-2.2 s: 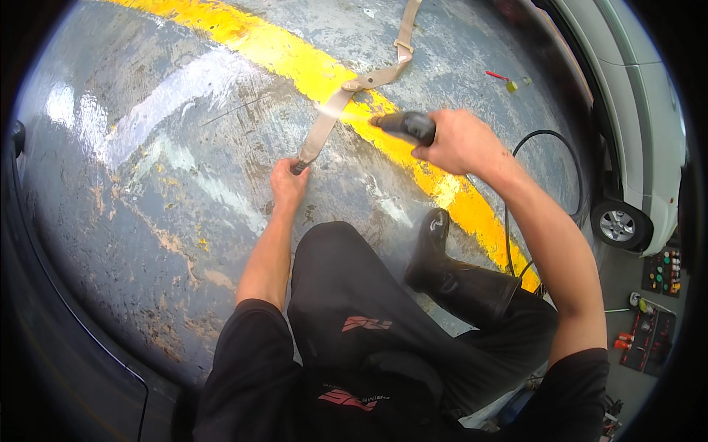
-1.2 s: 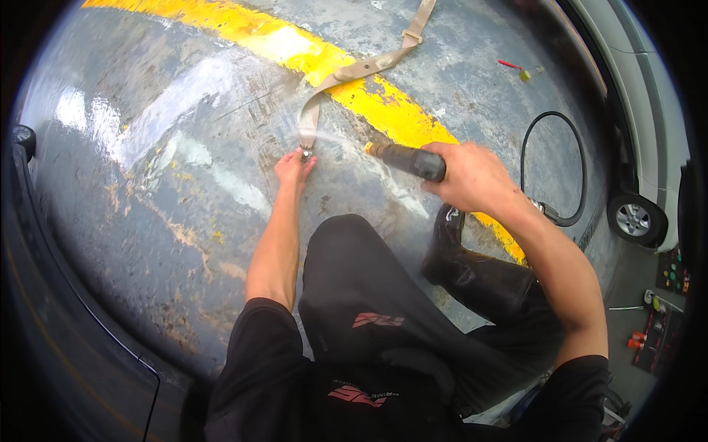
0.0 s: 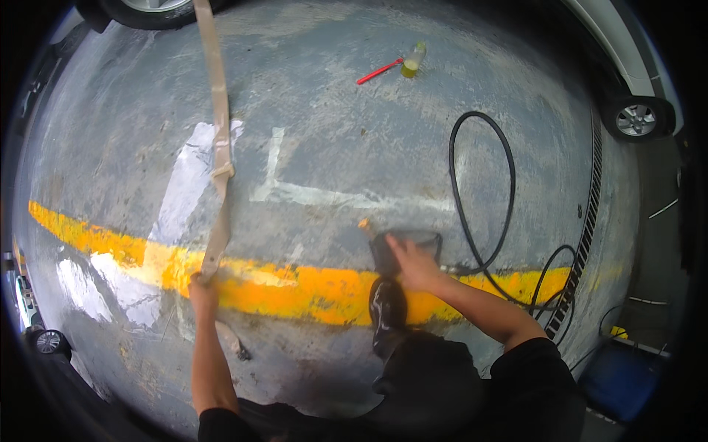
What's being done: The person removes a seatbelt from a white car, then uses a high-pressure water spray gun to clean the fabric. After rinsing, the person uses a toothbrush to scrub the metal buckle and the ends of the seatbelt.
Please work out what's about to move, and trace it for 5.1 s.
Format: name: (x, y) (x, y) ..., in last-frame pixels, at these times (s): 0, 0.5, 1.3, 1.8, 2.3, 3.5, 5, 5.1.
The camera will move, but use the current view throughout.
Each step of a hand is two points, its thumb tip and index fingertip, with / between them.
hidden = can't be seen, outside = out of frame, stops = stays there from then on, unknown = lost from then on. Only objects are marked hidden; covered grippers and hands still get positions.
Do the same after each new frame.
beige seatbelt with buckle: (222, 177) (218, 168) (224, 155) (222, 159) (223, 158) (222, 160) (277, 170) (278, 170)
black pressure spray gun: (396, 252) (399, 238) stops
red toothbrush: (378, 72) (381, 68) (443, 17) (432, 31) (419, 43) (435, 19) (306, 217) (310, 219)
left hand: (214, 282)/(199, 274) (259, 253)/(234, 246) (285, 227)/(274, 210) (280, 231)/(268, 214) (281, 231)/(269, 214) (285, 228)/(270, 210) (298, 218)/(284, 209) (298, 218)/(284, 210)
right hand: (404, 277)/(391, 237) (364, 76)/(375, 70) (469, 20)/(462, 16) (449, 27)/(445, 24) (422, 35)/(425, 35) outside (342, 221)/(337, 209) (343, 220)/(338, 209)

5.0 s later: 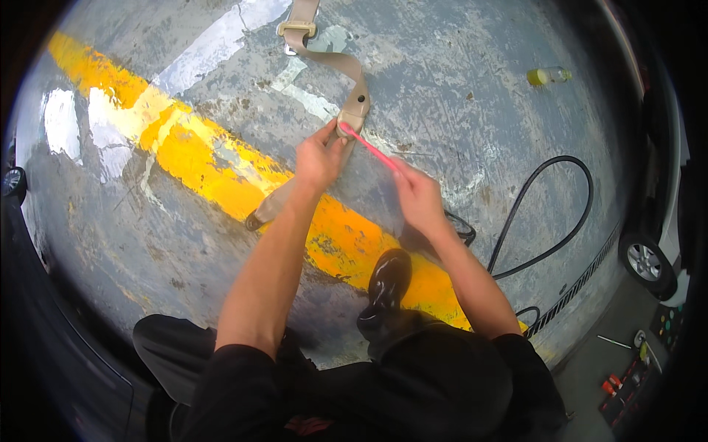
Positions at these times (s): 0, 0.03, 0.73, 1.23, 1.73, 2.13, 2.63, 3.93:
beige seatbelt with buckle: (354, 75) (355, 75) (357, 75) (354, 74) (355, 81) (345, 83) (332, 87) (338, 86)
red toothbrush: (372, 148) (376, 153) (368, 139) (367, 147) (372, 163) (362, 137) (370, 170) (400, 153)
left hand: (347, 139)/(333, 120) (347, 140)/(333, 121) (346, 139)/(334, 124) (342, 137)/(330, 125) (353, 132)/(343, 117) (341, 129)/(330, 129) (335, 126)/(325, 122) (349, 134)/(359, 118)
right hand: (399, 172)/(398, 156) (401, 172)/(400, 156) (391, 164)/(389, 146) (396, 176)/(394, 161) (377, 193)/(367, 192) (360, 178)/(353, 182) (374, 195)/(369, 197) (401, 187)/(393, 191)

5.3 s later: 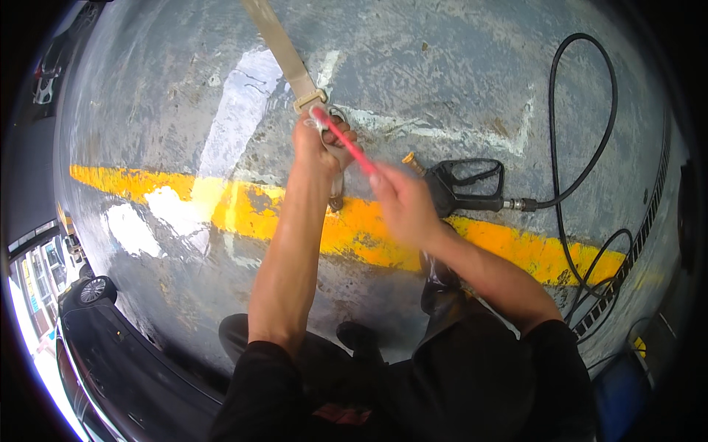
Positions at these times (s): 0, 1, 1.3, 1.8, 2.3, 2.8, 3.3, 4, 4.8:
red toothbrush: (345, 141) (361, 126) (360, 127) (413, 102) (340, 147) (377, 150) (351, 163) (350, 164) (368, 130)
left hand: (315, 102)/(324, 111) (326, 95)/(326, 106) (312, 93)/(330, 104) (338, 134)/(347, 123) (314, 170)/(302, 149) (301, 132)/(348, 129) (305, 132)/(348, 124) (305, 136)/(335, 122) (306, 122)/(342, 113)
right hand: (374, 174)/(368, 164) (387, 172)/(380, 161) (390, 170)/(383, 162) (419, 150)/(408, 150) (358, 185)/(357, 176) (400, 188)/(400, 187) (386, 183)/(394, 195) (383, 182)/(390, 196) (394, 160)/(401, 170)

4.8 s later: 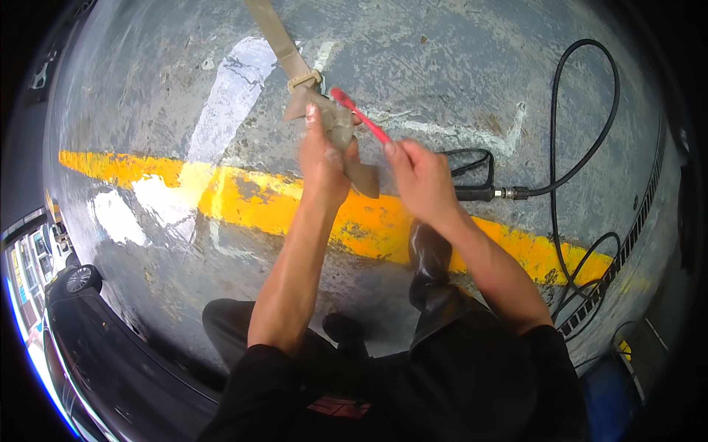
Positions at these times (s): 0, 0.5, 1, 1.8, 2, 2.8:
red toothbrush: (362, 117) (358, 130) (358, 124) (353, 134) (353, 141) (493, 45)
left hand: (298, 106)/(335, 99) (305, 107)/(333, 101) (304, 106)/(332, 99) (304, 106)/(334, 95) (303, 105)/(336, 95) (298, 74)/(349, 72)
right hand: (387, 148)/(394, 159) (388, 165)/(394, 174) (389, 159)/(394, 169) (383, 155)/(386, 165) (384, 161)/(390, 174) (497, 62)/(504, 58)

